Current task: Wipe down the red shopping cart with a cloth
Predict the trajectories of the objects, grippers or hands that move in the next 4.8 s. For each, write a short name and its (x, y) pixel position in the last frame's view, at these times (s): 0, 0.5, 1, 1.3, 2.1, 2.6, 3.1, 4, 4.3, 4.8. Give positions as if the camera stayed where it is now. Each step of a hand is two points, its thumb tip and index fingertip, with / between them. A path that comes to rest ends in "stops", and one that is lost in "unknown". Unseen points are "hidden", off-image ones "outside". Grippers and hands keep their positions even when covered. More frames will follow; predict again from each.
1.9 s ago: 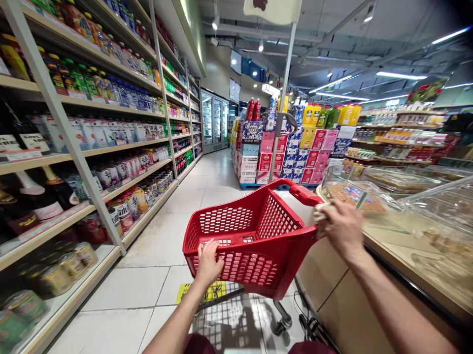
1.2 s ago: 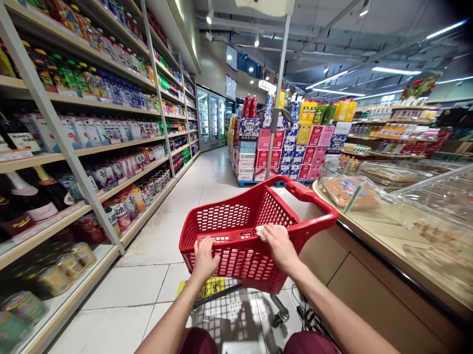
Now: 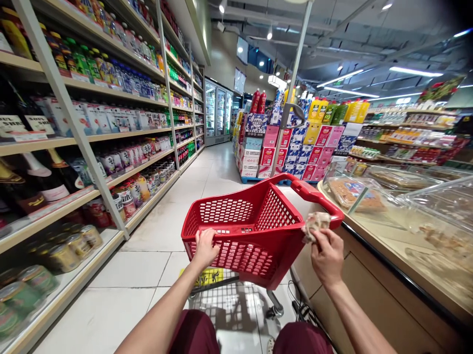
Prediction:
red shopping cart: (248, 233) (247, 237) (240, 235) (238, 232) (246, 229) stops
beige cloth: (316, 225) (262, 238) (201, 260) (206, 234) (230, 240) (246, 260) (258, 249) (317, 209) (271, 217) (300, 213)
left hand: (213, 248)/(219, 238) (200, 253)/(208, 232) (182, 232)/(188, 229) (183, 233)/(189, 231) (211, 230)/(215, 232) (230, 235)/(228, 229) (231, 234)/(229, 231) (238, 238)/(234, 229) (237, 238)/(234, 229) (240, 247)/(237, 231)
right hand: (307, 250)/(302, 240) (264, 256)/(256, 247) (201, 261)/(194, 256) (207, 254)/(200, 248) (234, 251)/(228, 247) (247, 258)/(241, 255) (263, 255)/(255, 249) (315, 221)/(308, 213) (283, 222)/(275, 217) (296, 221)/(289, 215)

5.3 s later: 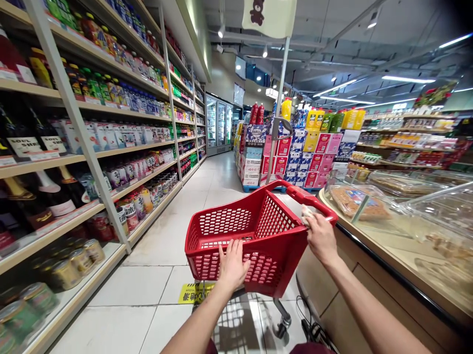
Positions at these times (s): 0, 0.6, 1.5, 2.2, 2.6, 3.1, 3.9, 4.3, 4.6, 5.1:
red shopping cart: (252, 240) (253, 242) (251, 235) (252, 232) (258, 232) stops
beige cloth: (307, 215) (257, 233) (240, 246) (259, 253) (257, 256) (236, 252) (275, 268) (256, 278) (252, 286) (245, 283)
left hand: (249, 261)/(243, 241) (230, 262)/(227, 247) (223, 289)/(227, 264) (225, 272)/(230, 254) (235, 274)/(242, 259) (226, 277)/(233, 251) (231, 282)/(238, 256) (230, 282)/(238, 259) (254, 290)/(259, 284) (246, 265)/(264, 281)
right hand: (302, 228)/(296, 219) (265, 236)/(259, 230) (250, 255)/(240, 245) (266, 267)/(256, 256) (265, 267)/(257, 250) (245, 266)/(240, 254) (286, 287)/(279, 282) (263, 285)/(255, 280) (260, 293)/(257, 284) (243, 304)/(247, 276)

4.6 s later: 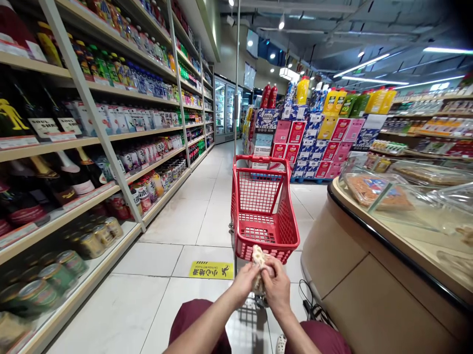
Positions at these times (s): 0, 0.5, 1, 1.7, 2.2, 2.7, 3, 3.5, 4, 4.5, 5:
beige cloth: (258, 264) (251, 260) (262, 267) (282, 258) (280, 262) (280, 240) (281, 241) (286, 236) (271, 238) (258, 236) (267, 235)
left hand: (260, 267)/(264, 262) (252, 244)/(269, 259) (238, 255)/(238, 254) (252, 251)/(255, 234) (246, 250)/(252, 235) (245, 252)/(253, 242) (246, 252)/(253, 240) (240, 255)/(245, 236) (242, 258)/(247, 237) (241, 256)/(250, 237) (244, 258)/(253, 238)
right hand: (265, 270)/(262, 262) (248, 278)/(253, 254) (257, 266)/(248, 262) (284, 264)/(277, 259) (286, 264)/(279, 258) (285, 245)/(278, 236) (289, 246)/(280, 238) (287, 245)/(280, 233) (275, 247)/(267, 235) (269, 248)/(261, 235) (278, 248)/(270, 235)

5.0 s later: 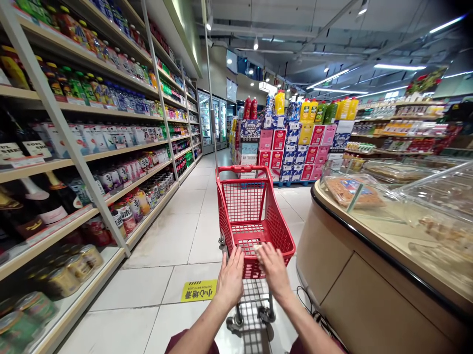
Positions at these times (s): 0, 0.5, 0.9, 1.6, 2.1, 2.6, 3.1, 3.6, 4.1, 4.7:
beige cloth: (258, 248) (281, 251) (286, 251) (264, 247) (264, 253) (269, 250) (289, 251) (269, 251) (264, 254) (295, 244)
left hand: (236, 276)/(244, 253) (238, 279)/(245, 253) (242, 282)/(248, 254) (242, 281)/(249, 255) (244, 263)/(249, 245) (250, 260)/(252, 247) (244, 263)/(251, 248) (247, 275)/(254, 252) (245, 278)/(254, 253) (245, 279)/(254, 254)
right hand: (269, 261)/(261, 248) (280, 261)/(273, 245) (286, 260)/(278, 244) (276, 261)/(266, 246) (277, 268)/(265, 253) (281, 269)/(271, 252) (287, 265)/(280, 247) (282, 270)/(273, 253) (278, 272)/(267, 258) (298, 263)/(291, 245)

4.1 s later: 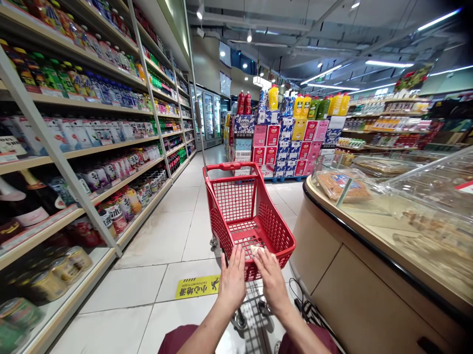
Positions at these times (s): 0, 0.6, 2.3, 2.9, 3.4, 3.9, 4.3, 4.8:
red shopping cart: (243, 221) (245, 223) (223, 233) (221, 237) (221, 241) (222, 249) (218, 249) (220, 243)
beige cloth: (255, 251) (286, 239) (257, 235) (267, 231) (232, 233) (224, 239) (193, 231) (251, 234)
left hand: (236, 275)/(245, 251) (236, 277)/(245, 251) (235, 259)/(238, 235) (219, 258)/(216, 234) (209, 264)/(211, 237) (162, 263)/(164, 236) (144, 264)/(150, 235) (191, 263)/(197, 235)
right hand: (269, 269)/(258, 255) (288, 258)/(281, 241) (273, 255)/(262, 236) (272, 244)/(262, 228) (251, 250)/(239, 233) (226, 257)/(213, 238) (201, 248)/(189, 234) (247, 249)/(237, 233)

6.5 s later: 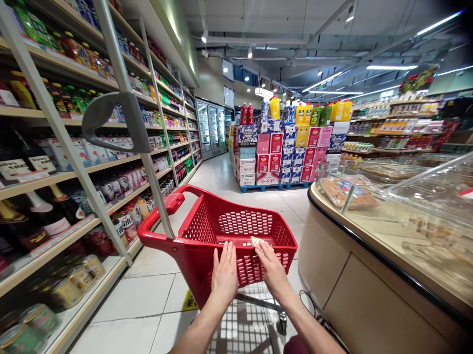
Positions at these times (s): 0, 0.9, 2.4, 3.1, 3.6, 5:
red shopping cart: (226, 244) (228, 247) (225, 257) (231, 256) (233, 251) (238, 245)
beige cloth: (255, 241) (251, 240) (175, 238) (200, 259) (231, 236) (288, 257)
left hand: (230, 269)/(235, 245) (204, 268)/(209, 242) (154, 276)/(165, 244) (163, 277)/(171, 246) (198, 281)/(205, 253) (235, 260)/(236, 241)
right hand: (277, 259)/(266, 242) (258, 260)/(243, 241) (184, 259)/(175, 244) (209, 281)/(196, 270) (238, 269)/(228, 257) (297, 278)/(285, 265)

